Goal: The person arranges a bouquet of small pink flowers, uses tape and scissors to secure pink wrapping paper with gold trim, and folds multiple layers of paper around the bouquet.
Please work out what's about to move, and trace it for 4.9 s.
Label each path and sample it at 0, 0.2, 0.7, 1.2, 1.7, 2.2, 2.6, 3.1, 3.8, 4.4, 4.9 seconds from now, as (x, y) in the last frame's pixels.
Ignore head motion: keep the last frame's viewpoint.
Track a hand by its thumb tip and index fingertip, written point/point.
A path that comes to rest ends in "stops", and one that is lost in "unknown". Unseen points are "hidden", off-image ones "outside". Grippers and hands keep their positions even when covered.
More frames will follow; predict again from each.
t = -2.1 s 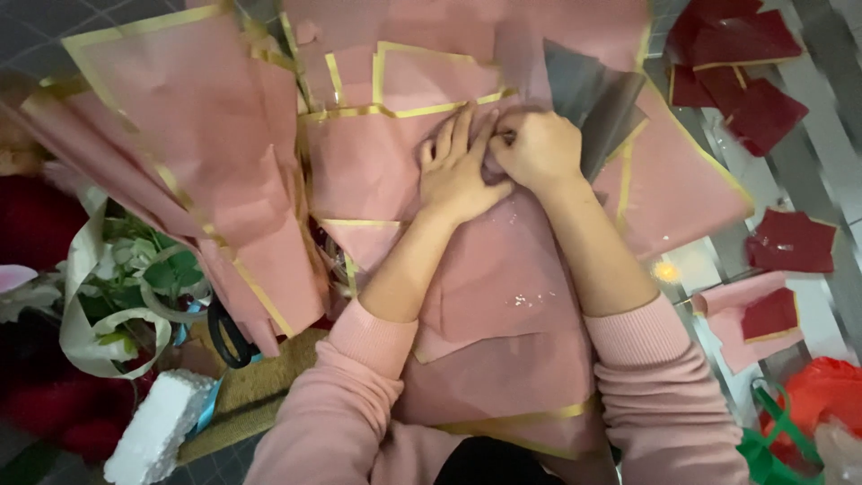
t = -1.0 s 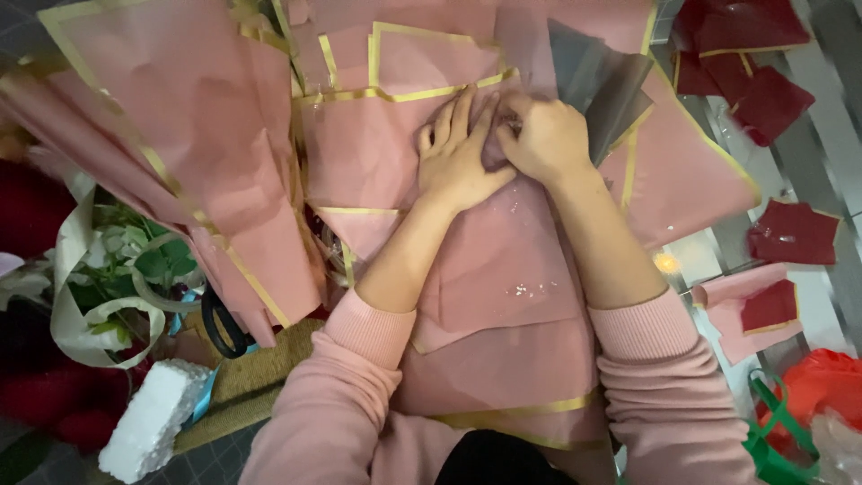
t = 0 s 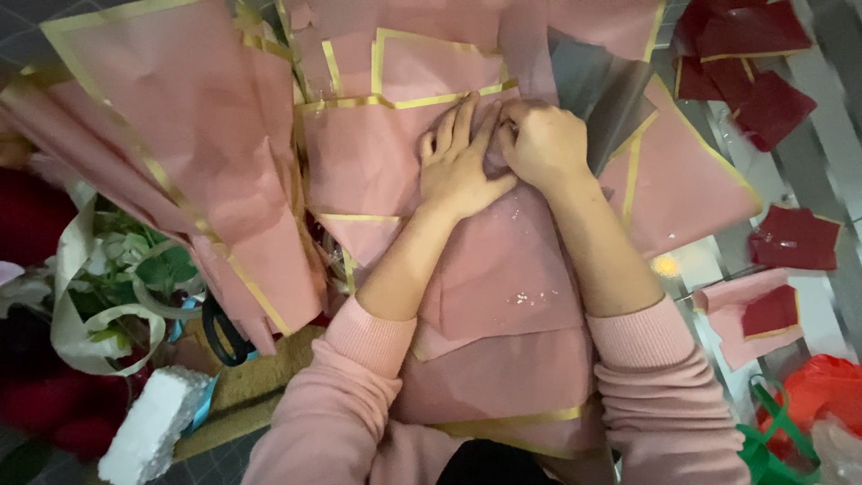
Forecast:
right hand: (509, 127)/(505, 121) (509, 127)/(505, 121) (518, 129)/(504, 120) (519, 128)/(512, 127) (517, 124)/(517, 110) (552, 147)/(550, 152) (528, 136)/(509, 115) (529, 132)/(527, 129) (554, 128)/(543, 106) (541, 122)/(528, 129) (545, 132)/(547, 134)

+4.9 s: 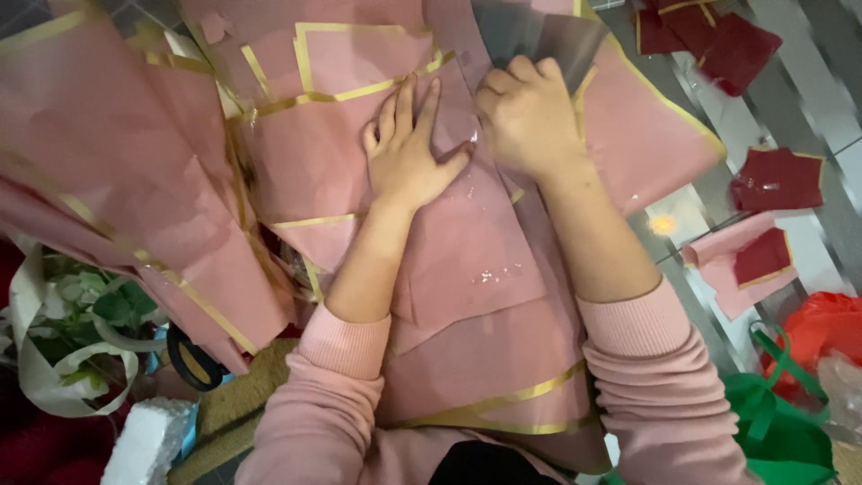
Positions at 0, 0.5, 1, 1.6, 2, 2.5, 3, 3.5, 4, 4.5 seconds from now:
left hand: (469, 148)/(436, 83) (471, 146)/(434, 82) (460, 131)/(436, 80) (488, 160)/(465, 95) (484, 161)/(465, 93) (482, 165)/(465, 95) (488, 159)/(466, 93) (485, 162)/(465, 94) (491, 172)/(465, 95) (497, 173)/(467, 93)
right hand: (487, 108)/(490, 111) (524, 96)/(540, 106) (505, 90)/(514, 84) (488, 121)/(473, 110) (480, 117)/(477, 116) (480, 119)/(478, 126) (489, 117)/(480, 118) (480, 116)/(480, 112) (495, 143)/(486, 114) (502, 132)/(520, 134)

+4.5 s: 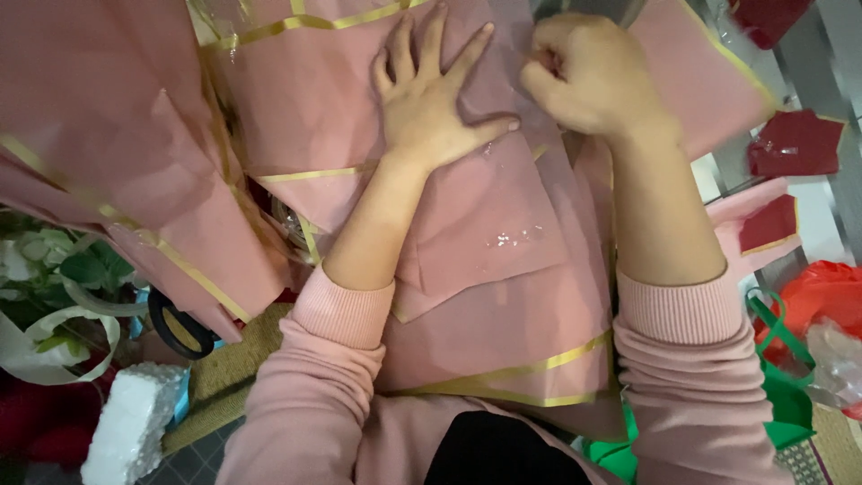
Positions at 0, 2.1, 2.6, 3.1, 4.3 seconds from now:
pink wrapping paper sheet with gold trim: (393, 148) (393, 148) (393, 148) (393, 148) (424, 145)
right hand: (530, 77)/(550, 79) (509, 237)/(509, 236) (511, 244)/(521, 232) (507, 172)/(510, 173) (507, 65)/(518, 87)

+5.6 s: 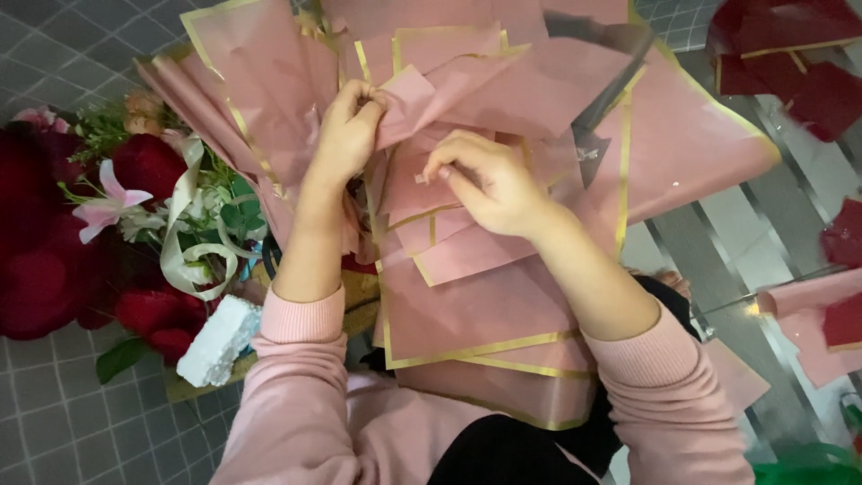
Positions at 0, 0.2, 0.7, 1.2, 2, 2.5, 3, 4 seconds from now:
pink wrapping paper sheet with gold trim: (465, 94) (462, 96) (432, 41) (384, 33) (451, 37) (428, 48) (433, 54) (451, 39)
left hand: (377, 101)/(380, 105) (376, 103)/(377, 110) (321, 51)/(321, 55) (279, 24)/(295, 19) (375, 102)/(375, 106) (330, 98)/(325, 89) (402, 117)/(399, 129) (378, 61)/(383, 77)
right hand: (443, 177)/(429, 185) (469, 183)/(446, 187) (486, 172)/(459, 165) (479, 149)/(466, 133) (518, 79)/(549, 72) (567, 55)/(596, 59) (577, 43)/(585, 62) (570, 88)/(595, 70)

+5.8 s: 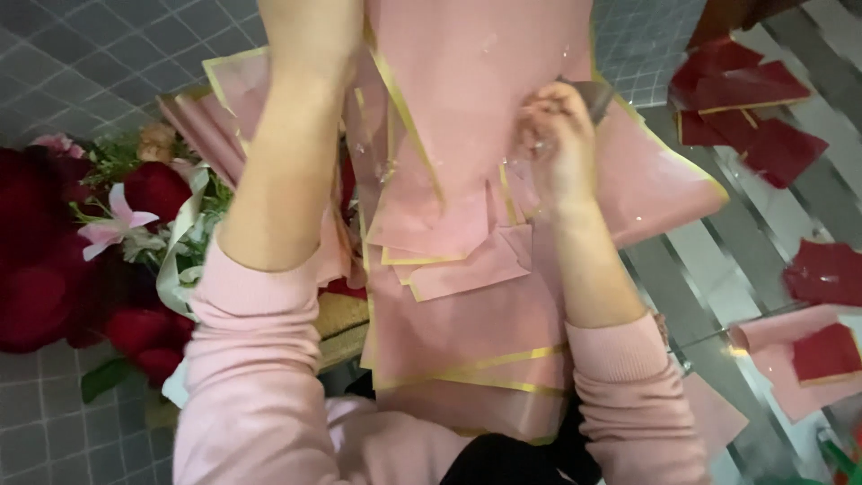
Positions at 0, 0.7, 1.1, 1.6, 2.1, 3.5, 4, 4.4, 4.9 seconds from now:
pink wrapping paper sheet with gold trim: (478, 67) (482, 114) (490, 123) (498, 123) (466, 102) (473, 103) (471, 109) (463, 118) (471, 128)
left hand: outside (402, 143)/(418, 133) (392, 133)/(407, 143) (425, 154)/(434, 144) (391, 124)/(423, 122) (400, 157)/(422, 152) (409, 150)/(420, 140) (405, 158)/(411, 154) (390, 163)/(398, 165)
right hand: (533, 116)/(548, 100) (531, 129)/(526, 121) (541, 115)/(547, 134) (446, 165)/(450, 142) (426, 132)/(408, 124) (413, 150)/(409, 140) (418, 147)/(416, 134) (410, 153)/(407, 143) (438, 148)/(440, 143)

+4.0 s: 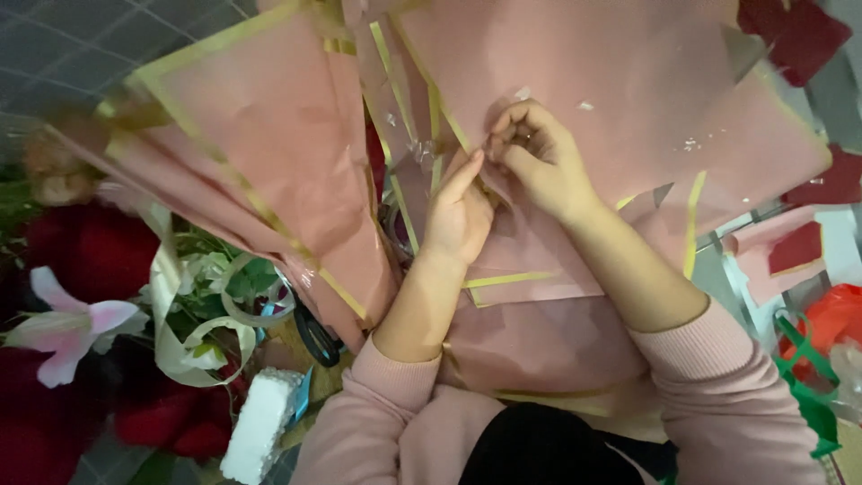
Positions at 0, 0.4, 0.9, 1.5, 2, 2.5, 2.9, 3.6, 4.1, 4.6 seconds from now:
pink wrapping paper sheet with gold trim: (579, 88) (557, 95) (541, 89) (527, 67) (507, 76) (493, 126) (458, 234) (462, 191) (450, 202) (453, 218)
left hand: (478, 148)/(486, 124) (457, 145)/(461, 134) (431, 148)/(427, 135) (433, 153)/(440, 142) (465, 145)/(446, 122) (414, 194)/(415, 175) (404, 247)/(383, 261) (408, 215)/(347, 185) (379, 209)/(326, 195) (382, 213)/(331, 199)
right hand: (493, 144)/(491, 126) (478, 150)/(478, 141) (514, 137)/(517, 130) (512, 132)/(509, 119) (488, 132)/(493, 125) (600, 86)/(624, 79) (512, 169)/(504, 162) (403, 228)/(401, 226) (393, 244)/(428, 260) (398, 267)/(454, 276)

